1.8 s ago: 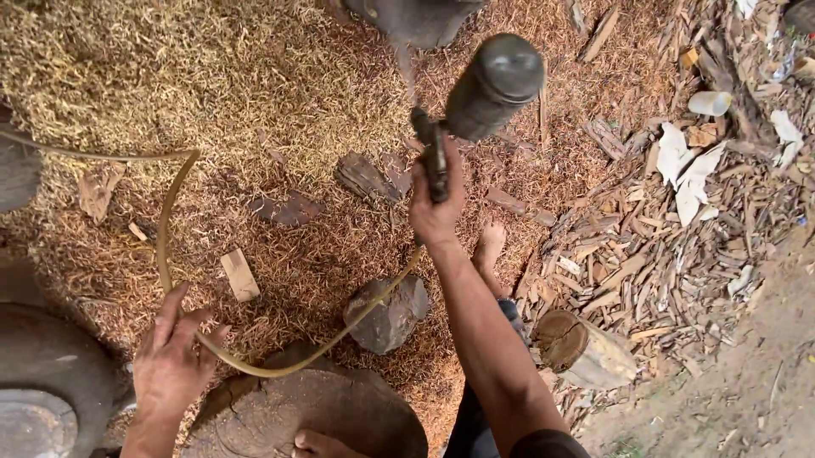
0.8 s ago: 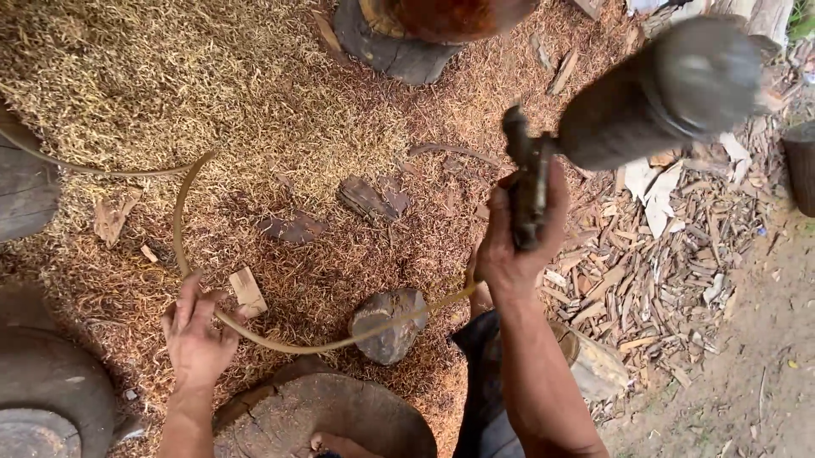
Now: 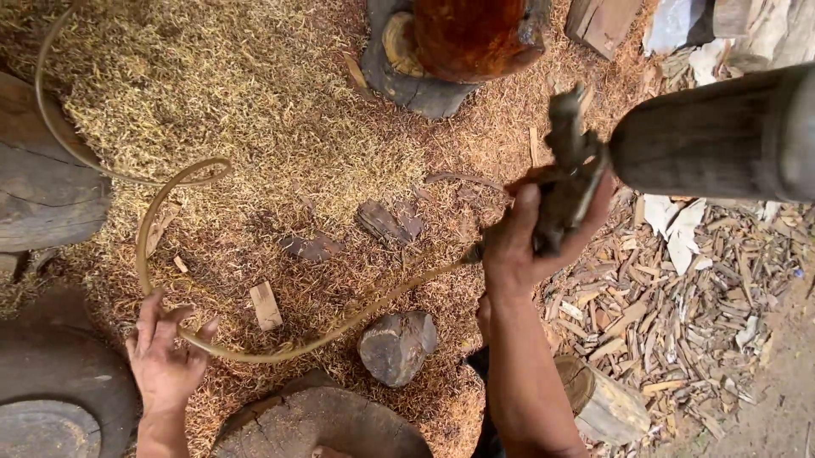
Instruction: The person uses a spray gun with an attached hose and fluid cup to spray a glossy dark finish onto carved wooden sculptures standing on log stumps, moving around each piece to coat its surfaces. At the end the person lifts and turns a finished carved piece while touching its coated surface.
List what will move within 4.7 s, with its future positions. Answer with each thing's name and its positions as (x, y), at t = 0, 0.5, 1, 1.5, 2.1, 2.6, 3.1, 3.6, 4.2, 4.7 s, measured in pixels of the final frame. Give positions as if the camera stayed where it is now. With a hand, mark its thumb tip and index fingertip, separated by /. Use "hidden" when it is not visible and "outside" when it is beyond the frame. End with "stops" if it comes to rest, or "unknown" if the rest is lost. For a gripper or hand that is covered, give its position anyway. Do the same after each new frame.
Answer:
metal spray gun with fluid cup: (611, 155) (644, 174) outside outside outside (645, 46) outside outside outside outside
yellow air hose: (144, 280) (244, 252) (406, 261) (473, 272) (492, 293) (523, 356) (571, 300) (596, 283) (603, 277) (610, 282)
left hand: (218, 329)/(190, 312) (310, 311)/(284, 290) (468, 284)/(453, 294) (545, 283)/(528, 286) (578, 293)/(564, 300) (622, 332)/(622, 345) (652, 279)/(645, 291) (672, 253)/(662, 267) (679, 238)/(672, 254) (679, 247)/(664, 259)
right hand: (533, 193)/(603, 171) (621, 216)/(641, 186) (812, 65)/outside (803, 19)/outside (756, 43)/outside (665, 80)/(665, 46) outside outside outside outside

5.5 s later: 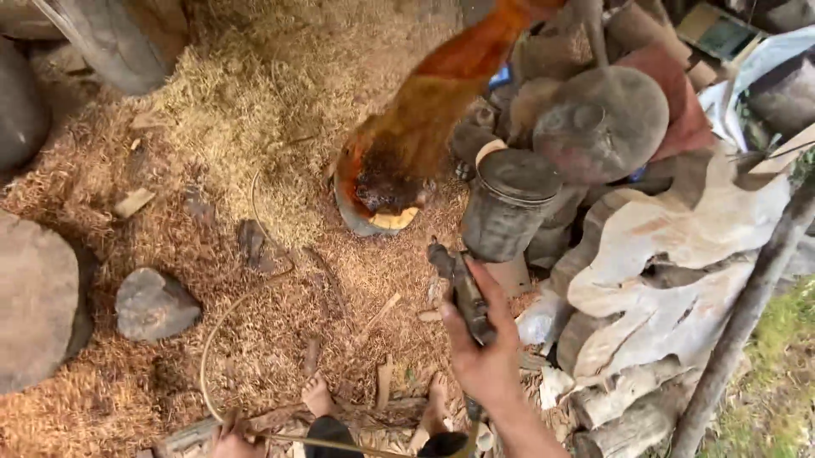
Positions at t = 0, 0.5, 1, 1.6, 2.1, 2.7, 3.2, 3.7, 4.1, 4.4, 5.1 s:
metal spray gun with fluid cup: (484, 252) (756, 280) outside (606, 140) (533, 189) (504, 189) (507, 177) (538, 153) (623, 130) (696, 144) (531, 282)
yellow air hose: (204, 369) (180, 339) (312, 367) (393, 367) (401, 384) (383, 399) (395, 393) (398, 393) outside outside (115, 387)
left hand: (260, 429)/(250, 420) (248, 407)/(233, 412) (366, 439)/(357, 423) (475, 410)/(452, 411) (487, 425)/(465, 432) (478, 449)/(454, 451) (481, 432)/(461, 437) (475, 425)/(456, 431) outside outside (158, 423)/(143, 407)
right hand: (449, 306)/(475, 262) (655, 320)/(774, 300) outside (611, 170)/(616, 142) (542, 212)/(538, 191) (506, 213)/(506, 192) (508, 203)/(507, 182) (534, 181)/(535, 157) (621, 171)/(615, 139) (684, 198)/(686, 151) (509, 365)/(545, 290)

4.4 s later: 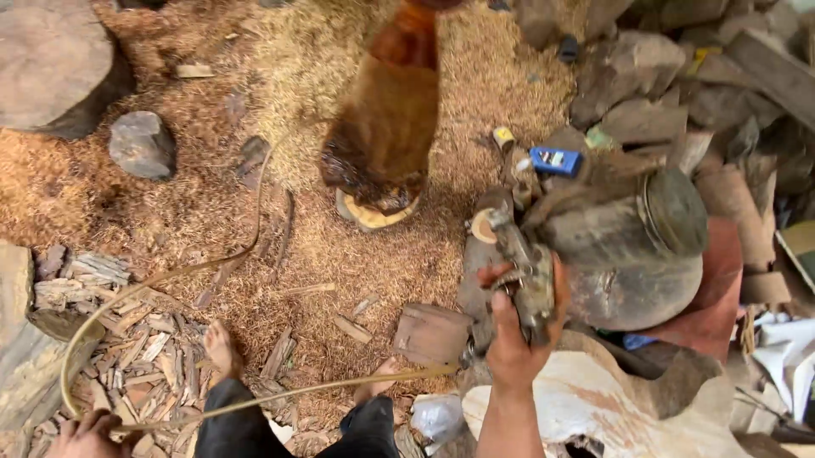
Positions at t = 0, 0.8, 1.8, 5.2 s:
metal spray gun with fluid cup: (554, 248) (176, 196) outside hidden
yellow air hose: (70, 356) outside outside outside
left hand: (148, 437)/(120, 425) outside outside outside
right hand: (502, 297)/(547, 255) (93, 253)/(188, 217) outside unknown

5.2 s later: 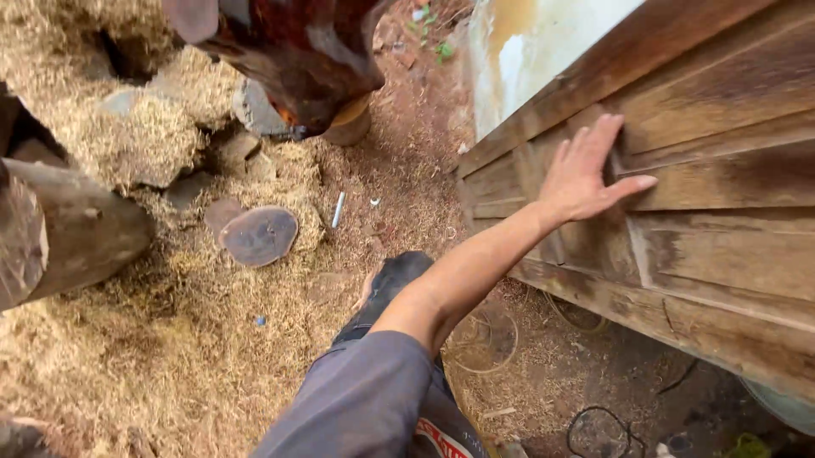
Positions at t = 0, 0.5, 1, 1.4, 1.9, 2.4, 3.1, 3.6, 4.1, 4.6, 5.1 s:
metal spray gun with fluid cup: hidden hidden (563, 96) (415, 50) outside outside (388, 20) (373, 1) outside outside (461, 72)
yellow air hose: (512, 346) (489, 283) (459, 201) (357, 111) (355, 88) (410, 139) (367, 148) (357, 145) (393, 138) (434, 121) (461, 143)
paneled wooden door: (649, 216) (611, 163) (474, 113) stops
left hand: (645, 185)/(609, 119) (642, 213)/(642, 144) (448, 151)/(435, 142) (185, 115)/(207, 104) outside (407, 89)/(380, 19) (283, 90)/(220, 59) (224, 30)/(174, 9) (360, 80)/(341, 30) outside (307, 151)/(299, 151)

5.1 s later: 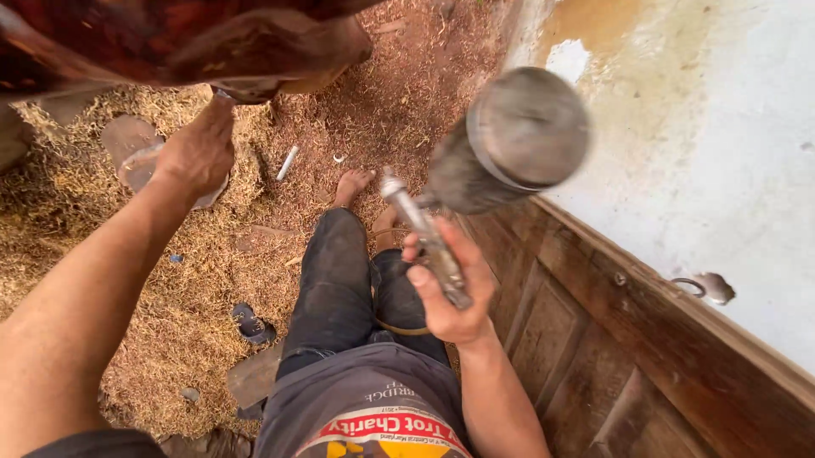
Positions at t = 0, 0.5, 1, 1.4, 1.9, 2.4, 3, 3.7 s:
metal spray gun with fluid cup: (452, 197) (409, 193) outside outside outside outside (600, 228) (641, 182)
yellow air hose: (401, 331) (378, 340) (436, 322) (254, 161) (254, 19) (331, 234) (383, 257) (309, 262)
left hand: (226, 148)/(217, 135) (259, 159)/(267, 152) outside outside outside outside outside outside
right hand: (417, 273)/(445, 226) (396, 262)/(405, 220) outside (507, 13)/outside outside (464, 142)/(493, 36) (616, 280)/(546, 289) (579, 282)/(594, 231)

